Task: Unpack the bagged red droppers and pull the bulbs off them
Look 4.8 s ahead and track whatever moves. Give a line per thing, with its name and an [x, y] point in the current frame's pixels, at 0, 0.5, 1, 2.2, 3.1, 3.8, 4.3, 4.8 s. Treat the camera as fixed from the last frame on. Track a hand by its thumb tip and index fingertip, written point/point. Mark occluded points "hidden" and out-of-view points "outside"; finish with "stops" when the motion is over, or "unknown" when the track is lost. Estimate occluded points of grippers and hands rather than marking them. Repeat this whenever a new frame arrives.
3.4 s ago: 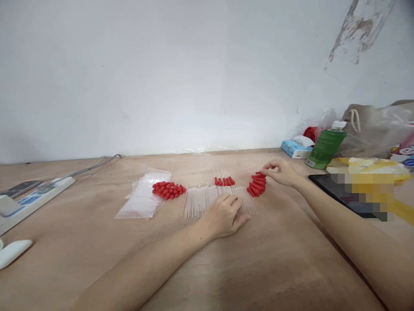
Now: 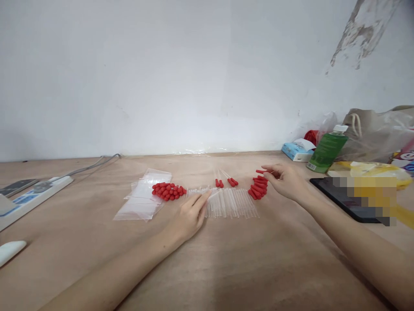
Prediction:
red rubber dropper bulb: [261, 171] [261, 179] stops
clear glass dropper tube: [213, 194] [227, 195] hidden hidden hidden hidden hidden hidden
red rubber dropper bulb: [235, 181] [235, 181] [235, 181] [230, 220] [254, 177] [264, 176] stops
clear glass dropper tube: [226, 175] [226, 175] [226, 175] [218, 223] [207, 196] [242, 193] hidden hidden
left hand: [204, 205]/[212, 195] [230, 205]/[229, 207] [236, 219]/[228, 200] [212, 225]/[217, 220] [195, 205]/[205, 199] [238, 198]/[240, 203] [221, 222]/[221, 213] [198, 215]/[202, 214]
right hand: [264, 172]/[260, 170] [259, 183]/[263, 186] [253, 179]/[255, 183] [234, 219]/[228, 217] [259, 182]/[251, 177] [267, 174]/[267, 176] [268, 174]/[266, 174] [231, 180]/[235, 183]

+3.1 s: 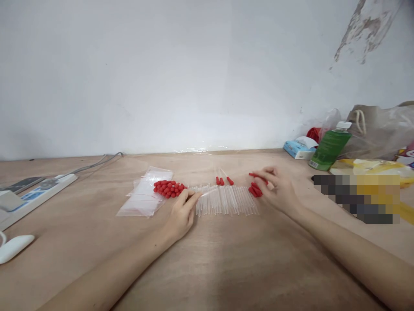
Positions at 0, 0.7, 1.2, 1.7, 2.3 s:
red rubber dropper bulb: [254, 175] [265, 174] stops
clear glass dropper tube: [207, 193] [241, 190] hidden hidden hidden
glass dropper with red bulb: [228, 178] [228, 178] [228, 178] [227, 178] [214, 206]
left hand: [195, 202]/[206, 196] [238, 195]/[240, 200] [222, 218]/[221, 210] [199, 212]/[203, 210] [200, 215]/[201, 198]
right hand: [259, 180]/[251, 175] [267, 171]/[268, 174] [269, 171]/[267, 172] [231, 177]/[236, 180] [227, 205]/[225, 203]

